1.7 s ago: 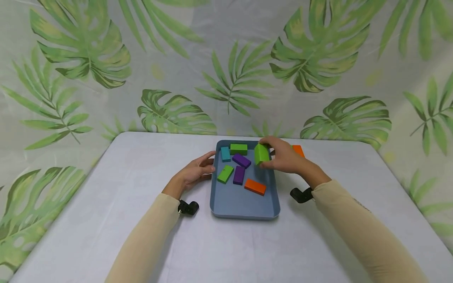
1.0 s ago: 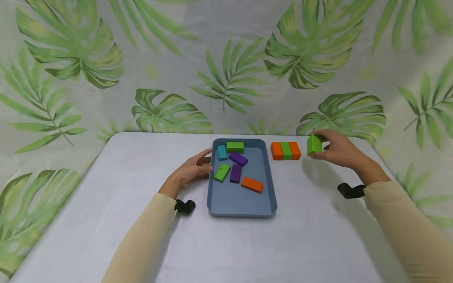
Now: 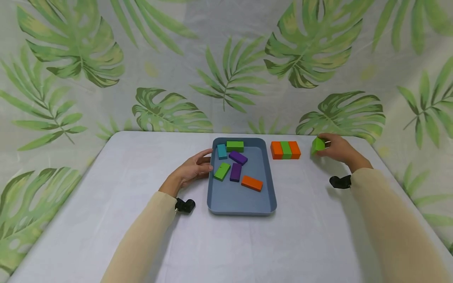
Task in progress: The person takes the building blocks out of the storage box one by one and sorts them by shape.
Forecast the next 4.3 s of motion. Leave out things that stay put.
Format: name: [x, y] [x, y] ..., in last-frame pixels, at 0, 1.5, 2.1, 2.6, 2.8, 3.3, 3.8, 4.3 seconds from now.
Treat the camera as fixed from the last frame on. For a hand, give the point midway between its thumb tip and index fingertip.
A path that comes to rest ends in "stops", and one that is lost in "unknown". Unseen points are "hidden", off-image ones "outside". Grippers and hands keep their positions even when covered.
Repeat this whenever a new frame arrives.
thick green block: [318, 146] [303, 149] stops
right hand: [318, 145] [303, 148] [302, 148] [302, 147] [305, 146] [292, 128] [250, 142] [236, 150]

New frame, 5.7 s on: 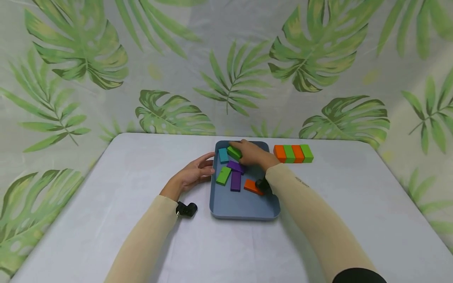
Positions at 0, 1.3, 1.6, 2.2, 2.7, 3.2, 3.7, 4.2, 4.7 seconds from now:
thick green block: [234, 153] [246, 143] [268, 147] [327, 145] [337, 148] [336, 148] [324, 150] [320, 149] [317, 150]
right hand: [237, 151] [247, 143] [268, 147] [326, 147] [334, 149] [334, 149] [322, 151] [319, 150] [316, 150]

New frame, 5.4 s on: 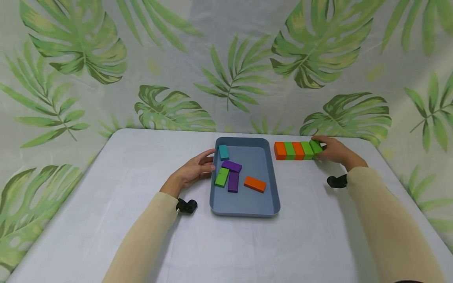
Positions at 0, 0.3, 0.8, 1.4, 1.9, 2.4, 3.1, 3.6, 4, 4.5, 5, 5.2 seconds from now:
flat orange block: [255, 184] [255, 184] [255, 184] [255, 184] [255, 184] [255, 184] [254, 185] [254, 184] [253, 183] [256, 173] [279, 163] [291, 163]
right hand: [315, 148] [314, 149] [314, 149] [319, 139] [285, 141] [261, 163] [257, 180] [256, 181] [254, 182] [257, 174] [280, 163] [292, 163]

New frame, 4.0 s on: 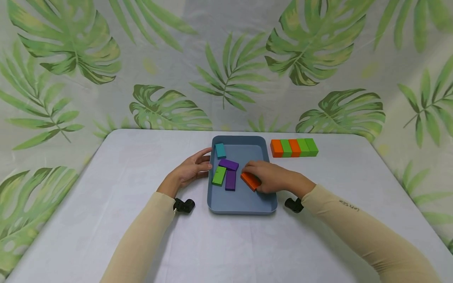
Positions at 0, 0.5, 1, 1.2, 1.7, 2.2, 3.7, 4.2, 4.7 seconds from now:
flat orange block: [250, 181] [253, 171] [276, 161] [288, 160] [300, 154] [295, 158] [284, 173] stops
right hand: [251, 180] [254, 172] [276, 161] [288, 160] [299, 155] [294, 158] [283, 172] [282, 170] [282, 164]

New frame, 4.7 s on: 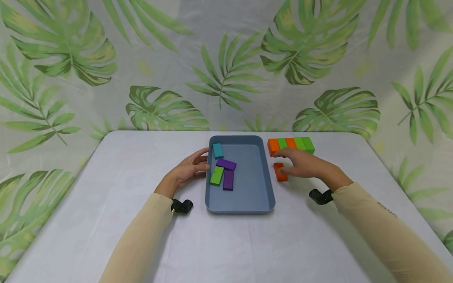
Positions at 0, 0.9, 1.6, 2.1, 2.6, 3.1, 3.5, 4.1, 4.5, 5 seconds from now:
flat purple block: [226, 164] [226, 164] [225, 165] [231, 164] [231, 165] [232, 163] [240, 159] [252, 159] [267, 159] [288, 162]
right hand: [279, 163] [235, 158] [229, 164] [234, 164] [232, 165] [234, 163] [240, 159] [251, 159] [266, 160] [288, 162]

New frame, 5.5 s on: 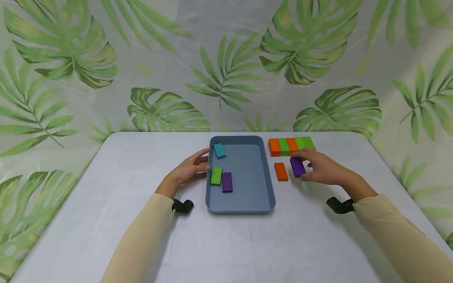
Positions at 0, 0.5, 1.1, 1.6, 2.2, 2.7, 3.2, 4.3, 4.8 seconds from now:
right hand: [296, 166] [294, 170] [292, 170] [290, 170] [290, 170] [290, 166] [284, 157] [233, 150] [222, 150]

